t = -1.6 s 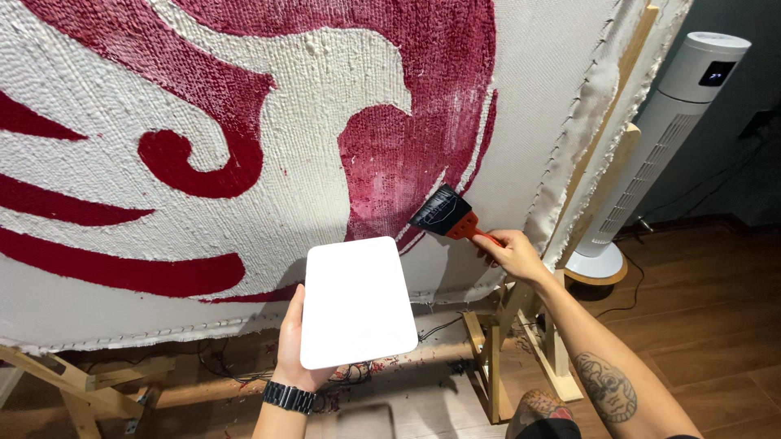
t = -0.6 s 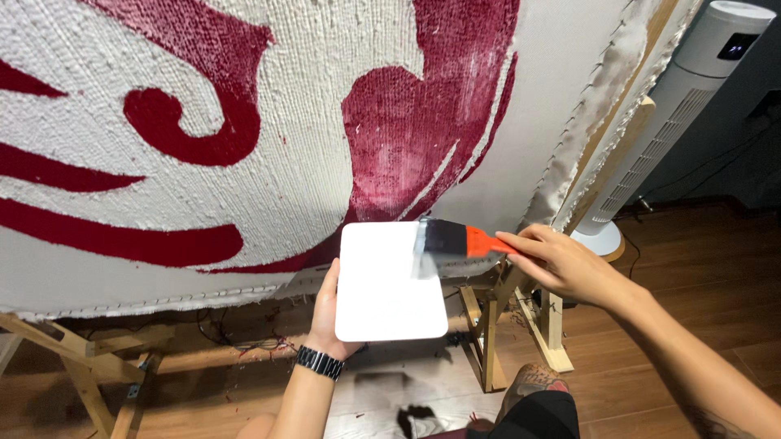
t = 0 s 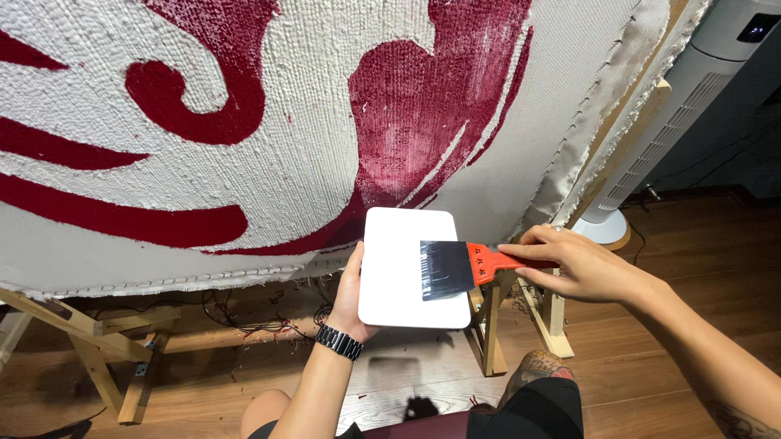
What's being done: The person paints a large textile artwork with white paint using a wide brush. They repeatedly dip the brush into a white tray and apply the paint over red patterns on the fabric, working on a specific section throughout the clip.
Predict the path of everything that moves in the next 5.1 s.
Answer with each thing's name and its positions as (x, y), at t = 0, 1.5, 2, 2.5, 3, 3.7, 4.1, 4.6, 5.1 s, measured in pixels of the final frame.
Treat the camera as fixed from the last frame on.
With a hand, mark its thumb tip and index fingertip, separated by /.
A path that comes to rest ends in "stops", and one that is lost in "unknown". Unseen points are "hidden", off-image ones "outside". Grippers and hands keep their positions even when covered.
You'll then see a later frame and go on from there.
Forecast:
white rectangular tray: (412, 268) (450, 254) (448, 259) (448, 255) (448, 254) (445, 263) stops
orange-handled wide scraper: (473, 265) (486, 227) (477, 229) (479, 225) (477, 233) (469, 231) (456, 225) (489, 179) (520, 158)
left hand: (365, 237)/(407, 242) (402, 230)/(443, 233) (403, 237)/(443, 240) (402, 232)/(440, 234) (401, 231)/(438, 233) (399, 240)/(437, 242) (393, 240)/(429, 239) stops
right hand: (516, 273)/(500, 251) (527, 248)/(517, 224) (513, 253)/(508, 229) (517, 249)/(512, 224) (516, 259)/(510, 232) (506, 253)/(500, 230) (492, 240)/(485, 222) (527, 187)/(525, 209) (562, 169)/(557, 195)

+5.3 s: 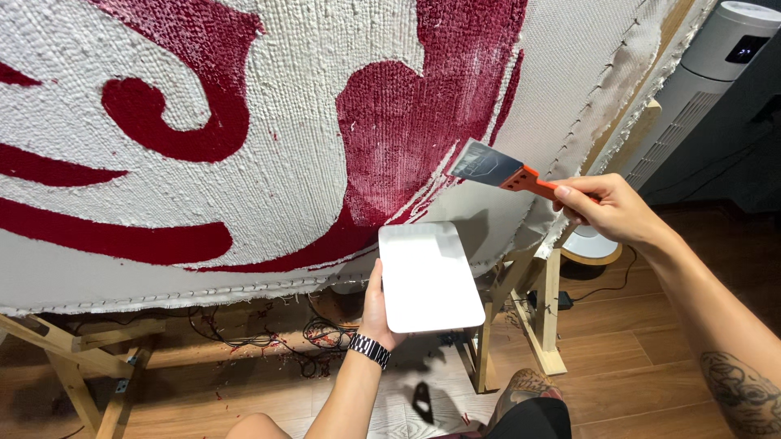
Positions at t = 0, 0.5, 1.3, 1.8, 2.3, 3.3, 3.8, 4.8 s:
white rectangular tray: (428, 278) (421, 292) (402, 296) (403, 296) (404, 299) (399, 297) (391, 302) (394, 302)
orange-handled wide scraper: (514, 176) (448, 225) (456, 229) (444, 247) (427, 248) (460, 217) (412, 228) (457, 213)
left hand: (380, 259)/(421, 256) (371, 273)/(412, 271) (359, 272)/(395, 275) (359, 273)/(396, 275) (359, 278)/(396, 277) (354, 273)/(389, 275) (348, 278)/(384, 280) (351, 279)/(386, 282)
right hand: (556, 193)/(543, 205) (482, 235)/(480, 257) (488, 240)/(482, 260) (476, 257)/(461, 248) (460, 273)/(456, 249) (498, 234)/(484, 223) (454, 239)/(437, 231) (496, 234)/(484, 222)

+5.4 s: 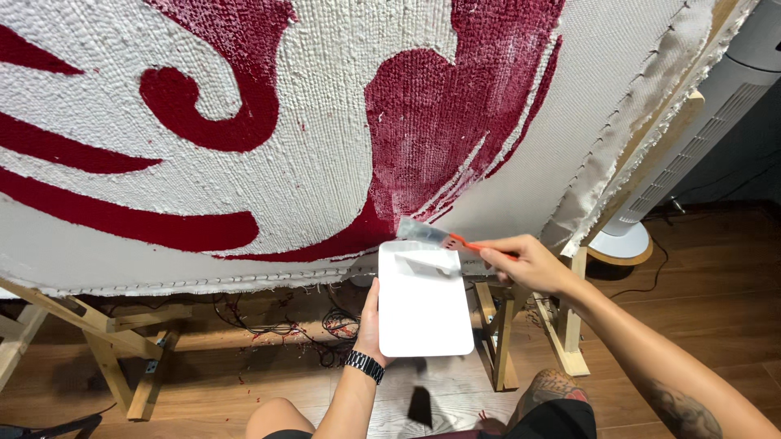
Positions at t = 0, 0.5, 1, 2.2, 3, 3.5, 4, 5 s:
white rectangular tray: (423, 299) (419, 295) hidden (432, 295) (434, 295) (435, 295) (433, 292) (435, 287)
orange-handled wide scraper: (449, 240) (464, 218) (474, 224) (496, 193) (497, 194) (540, 183) (501, 189) (536, 177)
right hand: (484, 253)/(470, 249) (494, 226)/(494, 247) (509, 230)/(502, 244) (533, 202)/(524, 210) (533, 204)/(525, 209) (580, 193)/(572, 207) (540, 195)/(536, 208) (575, 191)/(564, 207)

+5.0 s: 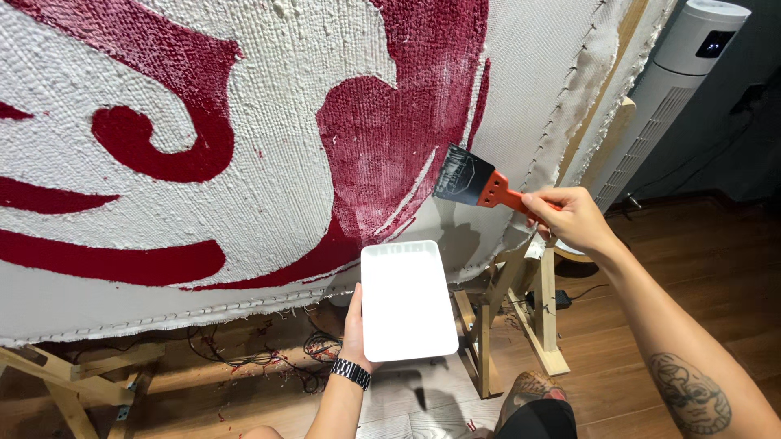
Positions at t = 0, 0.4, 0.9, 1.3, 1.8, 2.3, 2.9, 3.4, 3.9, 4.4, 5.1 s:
white rectangular tray: (406, 300) (408, 303) (403, 301) (400, 299) (401, 300) (402, 301) (403, 300) (402, 300) (385, 308) (372, 314) (371, 317)
orange-handled wide scraper: (489, 188) (456, 206) (471, 213) (486, 199) (475, 212) (477, 212) (485, 211) (454, 264) (405, 296) (401, 298) (402, 287)
left hand: (362, 284)/(400, 281) (361, 286)/(401, 282) (355, 286)/(393, 282) (354, 285)/(392, 281) (355, 285)/(392, 280) (355, 285)/(394, 280) (355, 284)/(395, 279) (357, 282)/(390, 281) (341, 290)/(373, 284) (325, 294)/(359, 288) (323, 302)/(361, 294)
right hand: (525, 199)/(518, 214) (493, 214)/(493, 234) (504, 225)/(499, 242) (521, 214)/(513, 226) (509, 225)/(500, 235) (508, 226)/(500, 237) (517, 225)/(510, 241) (495, 266)/(485, 256) (441, 296)/(429, 277) (431, 298)/(420, 279) (434, 282)/(428, 269)

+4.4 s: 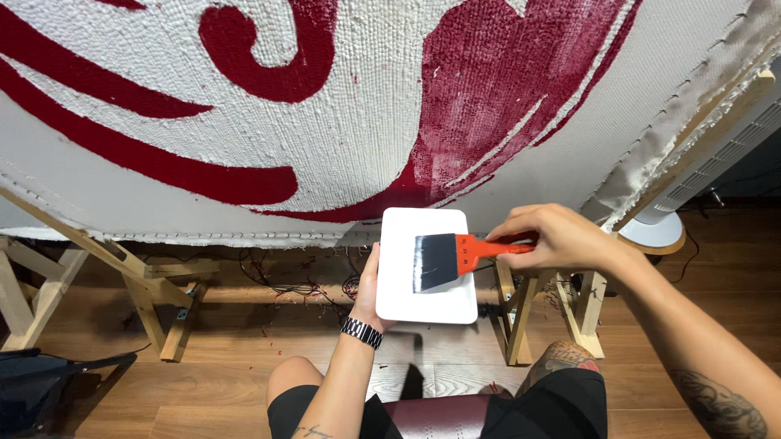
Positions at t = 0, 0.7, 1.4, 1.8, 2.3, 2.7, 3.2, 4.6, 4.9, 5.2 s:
white rectangular tray: (426, 266) (425, 268) (419, 265) (422, 267) (422, 270) (415, 267) (406, 266) stops
orange-handled wide scraper: (463, 255) (467, 244) (480, 240) (477, 254) (464, 259) (456, 251) (455, 238) (439, 250) (438, 250) (435, 244)
left hand: (383, 239)/(416, 239) (380, 246)/(417, 245) (368, 248)/(410, 243) (372, 242)/(409, 241) (374, 243)/(411, 242) (368, 247)/(404, 244) (359, 249)/(398, 246) (364, 242)/(397, 245) stops
right hand: (495, 260)/(484, 239) (504, 244)/(497, 230) (517, 224)/(541, 254) (519, 245)/(528, 267) (503, 252)/(514, 274) (494, 251)/(502, 274) (493, 248)/(484, 257) (468, 279)/(463, 257) (467, 279)/(463, 261) (467, 272)/(460, 260)

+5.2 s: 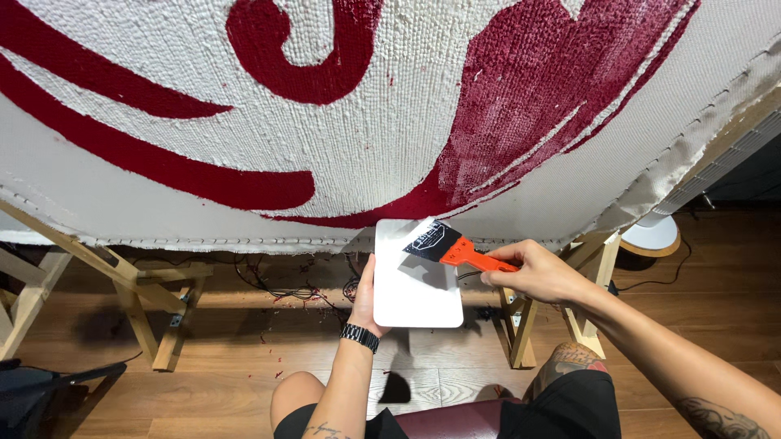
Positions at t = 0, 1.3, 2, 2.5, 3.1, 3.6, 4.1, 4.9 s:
white rectangular tray: (416, 273) (434, 277) (432, 276) (431, 277) stops
orange-handled wide scraper: (454, 250) (448, 219) (455, 175) (483, 160) (488, 157) (458, 171) (480, 165) (454, 199)
left hand: (378, 249)/(411, 253) (394, 254)/(428, 260) (394, 252)/(424, 255) (392, 254)/(423, 258) (388, 255)/(421, 260) (388, 258)/(419, 261) stops
right hand: (489, 280)/(480, 266) (463, 237)/(467, 245) (476, 157)/(470, 156) (504, 138)/(498, 136) (505, 131)/(500, 133) (471, 145)/(470, 145) (528, 117)/(522, 138) (504, 207)/(486, 200)

